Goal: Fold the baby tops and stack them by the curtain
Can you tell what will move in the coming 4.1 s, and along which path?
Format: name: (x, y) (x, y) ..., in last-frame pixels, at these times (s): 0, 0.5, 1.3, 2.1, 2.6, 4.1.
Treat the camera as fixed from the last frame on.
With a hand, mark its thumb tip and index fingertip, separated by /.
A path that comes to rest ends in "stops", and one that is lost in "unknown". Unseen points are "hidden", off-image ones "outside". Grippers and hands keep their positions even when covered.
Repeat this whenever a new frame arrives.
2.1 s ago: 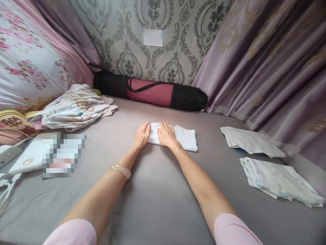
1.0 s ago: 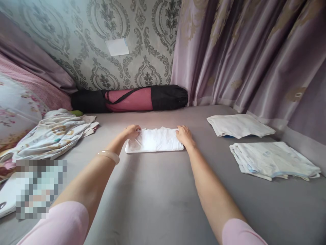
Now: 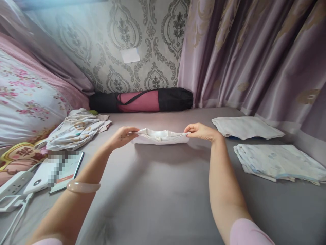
plain white baby top: (161, 137) (158, 150) (156, 158) stops
left hand: (139, 134)/(140, 133) (135, 154)/(139, 153) (149, 154)/(156, 148) (148, 156)/(143, 146) (136, 156)/(137, 148) (131, 157)/(136, 153)
right hand: (186, 136)/(184, 134) (188, 151)/(180, 152) (163, 151)/(159, 145) (172, 153)/(175, 144) (178, 150)/(182, 140) (144, 156)/(146, 146)

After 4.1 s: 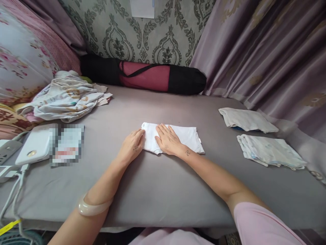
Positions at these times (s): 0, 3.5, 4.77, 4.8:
plain white baby top: (172, 139) (227, 140) (285, 153) (284, 153)
left hand: (144, 136)/(147, 132) (220, 123)/(210, 115) (255, 149)/(251, 144) (254, 149)/(251, 144)
right hand: (157, 136)/(157, 127) (243, 133)/(241, 129) (316, 152)/(303, 145) (314, 153)/(301, 146)

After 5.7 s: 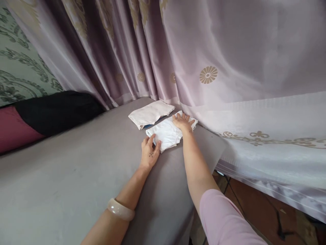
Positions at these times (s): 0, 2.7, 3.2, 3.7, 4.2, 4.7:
plain white baby top: (167, 132) (158, 137) stops

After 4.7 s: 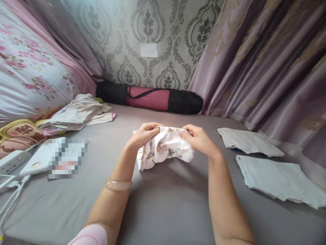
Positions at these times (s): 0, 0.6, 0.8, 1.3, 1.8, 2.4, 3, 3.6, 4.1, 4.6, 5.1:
lion-print long-sleeved baby top: (164, 146) (174, 159) (174, 159) (181, 147) (182, 146) (184, 125) (179, 115) (183, 136) (179, 130) (181, 126) (191, 162)
left hand: (163, 130)/(164, 129) (179, 142)/(178, 145) (175, 142)/(175, 143) (170, 141)/(169, 140) (159, 125)/(159, 125) (155, 114)/(159, 97) (159, 119)/(150, 87) (165, 121)/(160, 94) (153, 115)/(153, 98) (154, 113)/(153, 95) (140, 125)/(152, 93)
right hand: (178, 134)/(180, 136) (179, 143)/(175, 140) (179, 143)/(178, 145) (194, 130)/(193, 134) (197, 135)/(195, 133) (232, 119)/(228, 108) (221, 120)/(219, 108) (219, 119)/(213, 111) (212, 119)/(207, 111) (228, 119)/(220, 108) (261, 136)/(270, 113)

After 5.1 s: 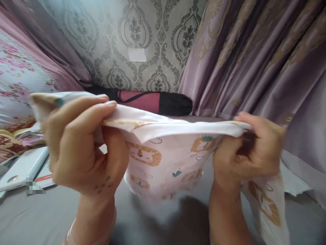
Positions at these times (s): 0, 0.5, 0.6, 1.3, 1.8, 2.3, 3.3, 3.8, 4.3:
lion-print long-sleeved baby top: (166, 160) (162, 170) (163, 169) (162, 164) (160, 158) (161, 156) (164, 150) (159, 152) (163, 152)
left hand: (115, 128)/(120, 97) (144, 135)/(145, 136) (145, 136)/(146, 135) (146, 132)/(145, 133) (148, 128)/(146, 129) (137, 133)/(136, 128) (123, 151)/(126, 147) (103, 135)/(103, 135) (96, 125)/(98, 125)
right hand: (232, 132)/(236, 111) (180, 137)/(176, 135) (180, 138)/(176, 135) (174, 135)/(173, 134) (174, 132)/(173, 131) (173, 134)/(171, 130) (141, 133)/(145, 128) stops

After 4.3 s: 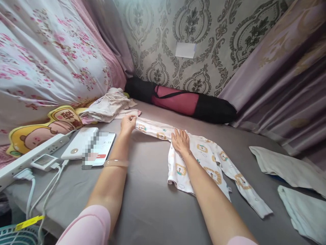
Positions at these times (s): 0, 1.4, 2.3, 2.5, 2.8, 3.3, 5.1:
lion-print long-sleeved baby top: (198, 162) (195, 166) (194, 164) (195, 166) (196, 165) (193, 167) (187, 169)
left hand: (136, 118)/(137, 118) (164, 158)/(163, 157) (178, 187)/(168, 178) (180, 187)/(170, 179) (172, 180)/(172, 180) (155, 171)/(160, 176) (169, 143)/(165, 146)
right hand: (173, 134)/(176, 129) (193, 141)/(189, 138) (230, 197)/(238, 211) (227, 201)/(234, 210) (230, 197)/(233, 199) (232, 205)/(223, 191) (233, 216)/(233, 220)

